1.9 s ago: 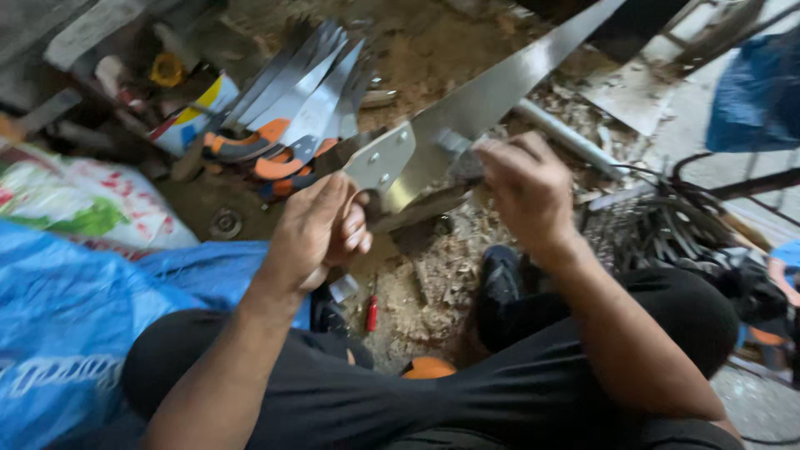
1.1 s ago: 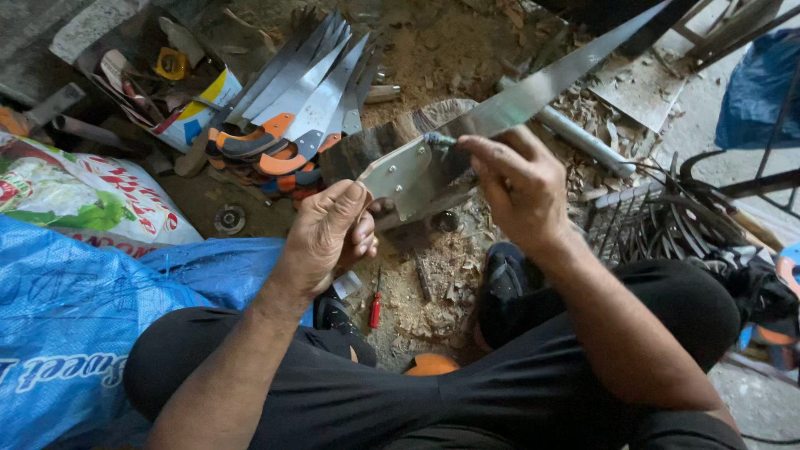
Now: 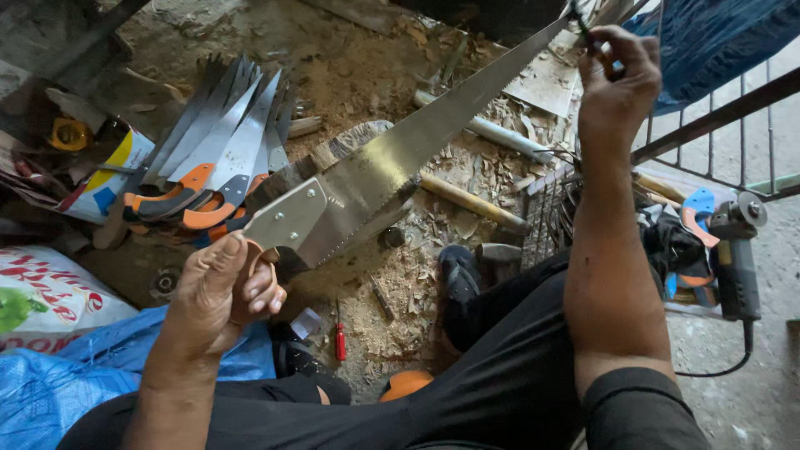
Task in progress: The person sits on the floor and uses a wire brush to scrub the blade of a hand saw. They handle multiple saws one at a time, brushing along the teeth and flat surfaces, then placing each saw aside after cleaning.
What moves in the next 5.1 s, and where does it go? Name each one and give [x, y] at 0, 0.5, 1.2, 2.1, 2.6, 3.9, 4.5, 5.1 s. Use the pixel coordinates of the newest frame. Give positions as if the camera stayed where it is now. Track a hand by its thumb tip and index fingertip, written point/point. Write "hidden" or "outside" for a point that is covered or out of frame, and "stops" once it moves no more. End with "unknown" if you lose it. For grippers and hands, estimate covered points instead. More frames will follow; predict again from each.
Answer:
hand saw with orange and grey handle: [381, 162] [368, 156] [346, 155] [339, 155] [366, 160] [352, 155] [318, 131] [311, 158]
small wire brush: [585, 30] [500, 87] [437, 118] [382, 178] [517, 64] [369, 185] [421, 167] [412, 228]
left hand: [232, 239]/[270, 259] [227, 229]/[272, 249] [221, 228]/[266, 246] [229, 230]/[275, 243] [232, 234]/[270, 255] [303, 266]/[301, 250] [276, 247]/[260, 219] [304, 246]/[275, 215]
right hand: [580, 57]/[589, 37] [508, 110]/[504, 97] [449, 136]/[437, 123] [405, 189]/[392, 182] [531, 87]/[533, 63] [399, 194]/[383, 178] [444, 166]/[437, 159] [417, 227]/[425, 227]

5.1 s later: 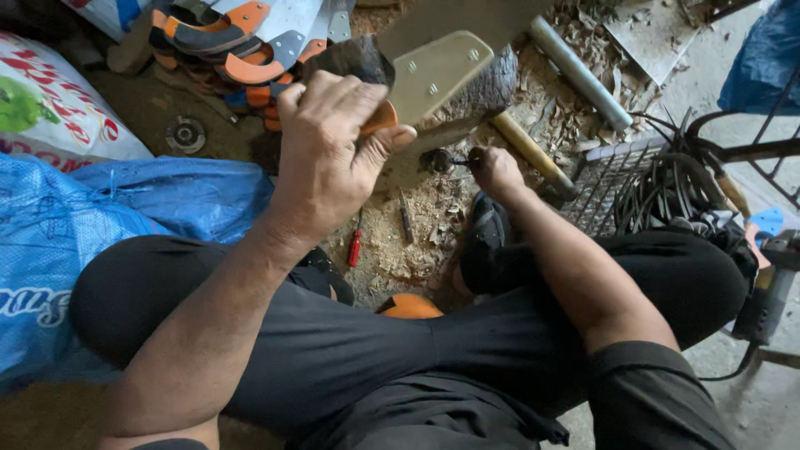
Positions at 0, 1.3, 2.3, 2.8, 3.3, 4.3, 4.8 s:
hand saw with orange and grey handle: [469, 25] [487, 17] [509, 43] [510, 42] [529, 46] [539, 57] [514, 48]
small wire brush: [465, 161] [541, 133] [494, 94] [573, 68] [688, 23] [766, 9] [508, 94]
left hand: [416, 137]/[389, 87] [400, 126]/[379, 107] [400, 140]/[395, 105] [397, 136]/[396, 102] [400, 146]/[398, 105] [407, 151]/[401, 106] [393, 139]/[397, 106]
right hand: [471, 163]/[479, 165] [566, 144]/[556, 119] [526, 114]/[513, 103] [583, 72]/[573, 72] [686, 42]/[700, 27] [768, 25]/[784, 18] [522, 117]/[523, 101]

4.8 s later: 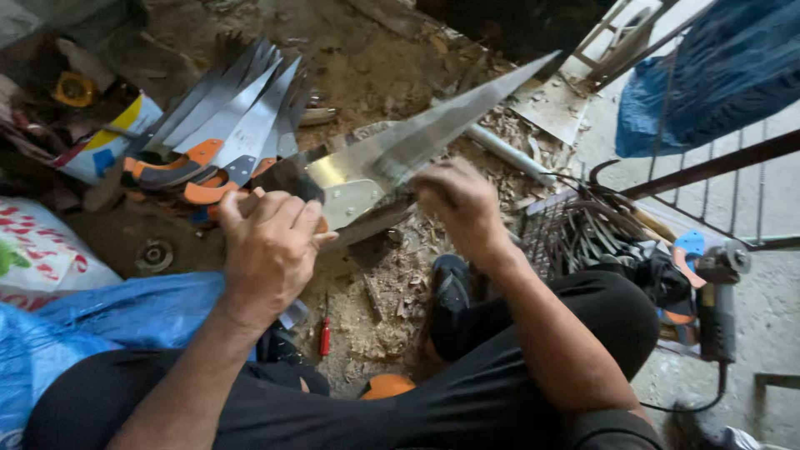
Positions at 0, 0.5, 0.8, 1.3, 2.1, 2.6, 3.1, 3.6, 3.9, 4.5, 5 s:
small wire brush: [410, 179] [374, 183] [392, 183] [367, 180] [370, 184] [380, 181] [387, 173] [447, 151] [384, 176] [425, 180] [419, 179]
left hand: [321, 231]/[317, 206] [324, 225]/[317, 212] [334, 234]/[322, 213] [337, 232]/[322, 209] [336, 229]/[332, 210] [336, 231]/[332, 212] [346, 231]/[332, 210] [349, 236]/[330, 209] [347, 235]/[333, 210] [330, 226]/[320, 205] [335, 228]/[318, 209]
right hand: [426, 193]/[423, 182] [403, 193]/[398, 184] [410, 182]/[404, 176] [393, 186]/[382, 177] [396, 184]/[383, 176] [392, 188]/[380, 179] [419, 178]/[414, 168] [450, 158]/[450, 153] [420, 179]/[412, 175] [435, 191]/[426, 182] [434, 189]/[428, 176]

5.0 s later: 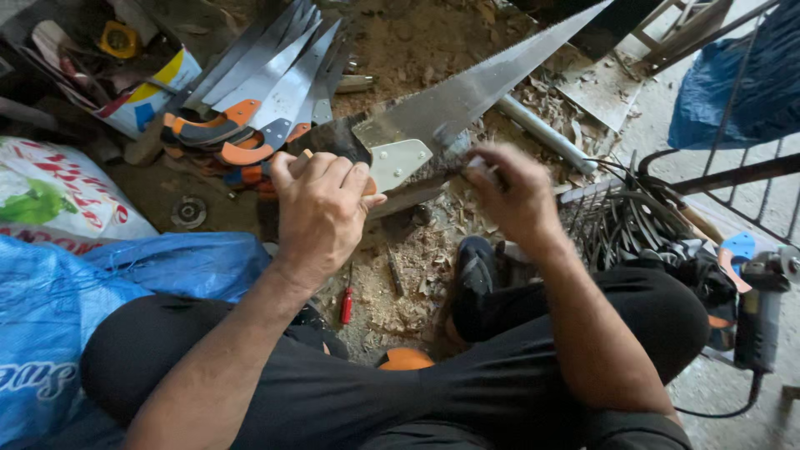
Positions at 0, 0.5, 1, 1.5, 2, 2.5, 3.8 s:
hand saw with orange and grey handle: [440, 110] [454, 112] [448, 121] [452, 121] [460, 123] [459, 131] [475, 146]
small wire brush: [465, 153] [539, 118] [487, 120] [559, 83] [527, 123] [534, 126] [682, 90]
left hand: [379, 195]/[364, 174] [372, 199]/[365, 169] [372, 201]/[368, 172] [376, 203]/[366, 173] [366, 207]/[366, 178] [373, 206]/[365, 180] [361, 224]/[361, 192]
right hand: [480, 164]/[475, 150] [542, 133]/[539, 123] [525, 124]/[516, 118] [548, 107]/[550, 98] [533, 145]/[530, 128] [552, 143]/[547, 128] [685, 101]/[692, 86]

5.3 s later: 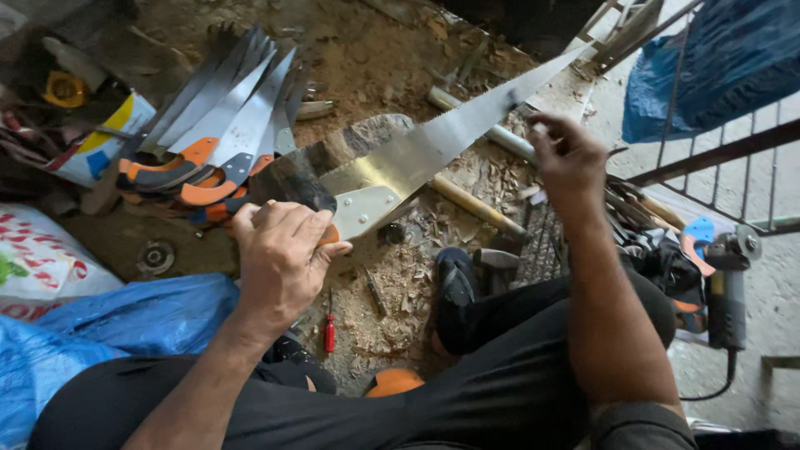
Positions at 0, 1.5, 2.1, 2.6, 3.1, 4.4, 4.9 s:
hand saw with orange and grey handle: [410, 157] [416, 148] [415, 159] [421, 165] [424, 157] [417, 154] [396, 136]
small wire brush: [528, 115] [370, 175] [503, 116] [592, 96] [595, 82] [627, 61] [455, 113]
left hand: [350, 246]/[330, 213] [336, 232]/[338, 210] [334, 238]/[332, 210] [336, 247]/[335, 211] [345, 242]/[332, 208] [338, 243]/[323, 213] [333, 211]/[341, 223]
right hand: [533, 136]/[533, 120] [387, 199]/[373, 177] [514, 127]/[511, 108] [592, 107]/[599, 97] [595, 99]/[601, 87] [633, 78]/[635, 65] [471, 136]/[464, 121]

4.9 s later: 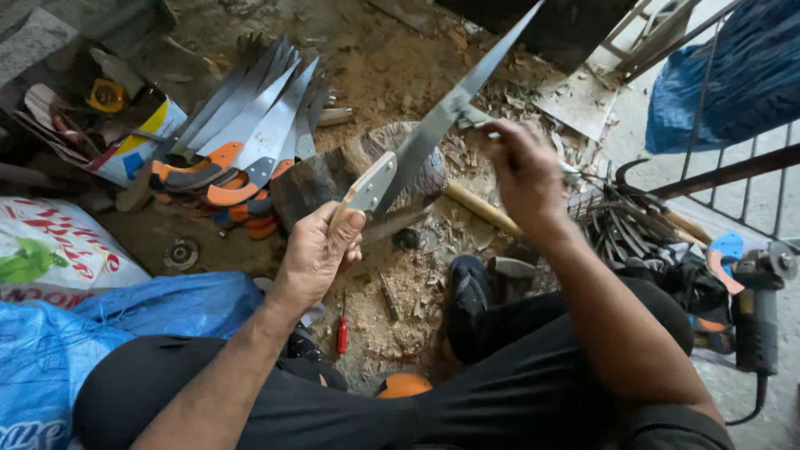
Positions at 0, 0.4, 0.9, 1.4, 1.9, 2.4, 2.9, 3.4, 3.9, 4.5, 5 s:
hand saw with orange and grey handle: [419, 144] [421, 142] [395, 138] [394, 139] [417, 142] [437, 159] [439, 135] [353, 115] [368, 127] [398, 135] [418, 146]
small wire brush: [478, 122] [433, 147] [389, 213] [432, 158] [497, 103] [566, 75] [666, 39] [380, 197] [378, 187] [473, 104] [549, 75]
left hand: [356, 214]/[363, 226] [351, 218]/[360, 225] [330, 206]/[347, 214] [329, 204]/[345, 212] [340, 212]/[350, 226] [344, 229]/[355, 223] [342, 218]/[350, 219] [291, 186]/[305, 188] [300, 192]/[314, 190] [315, 198]/[325, 195] [320, 207]/[330, 199]
right hand: [493, 145]/[486, 130] [457, 172]/[442, 152] [417, 227]/[402, 211] [451, 173]/[440, 160] [507, 123]/[501, 109] [583, 100]/[573, 83] [667, 74]/[668, 56] [414, 205]/[397, 191] [408, 192]/[389, 187] [498, 122]/[483, 105] [567, 93]/[557, 77]

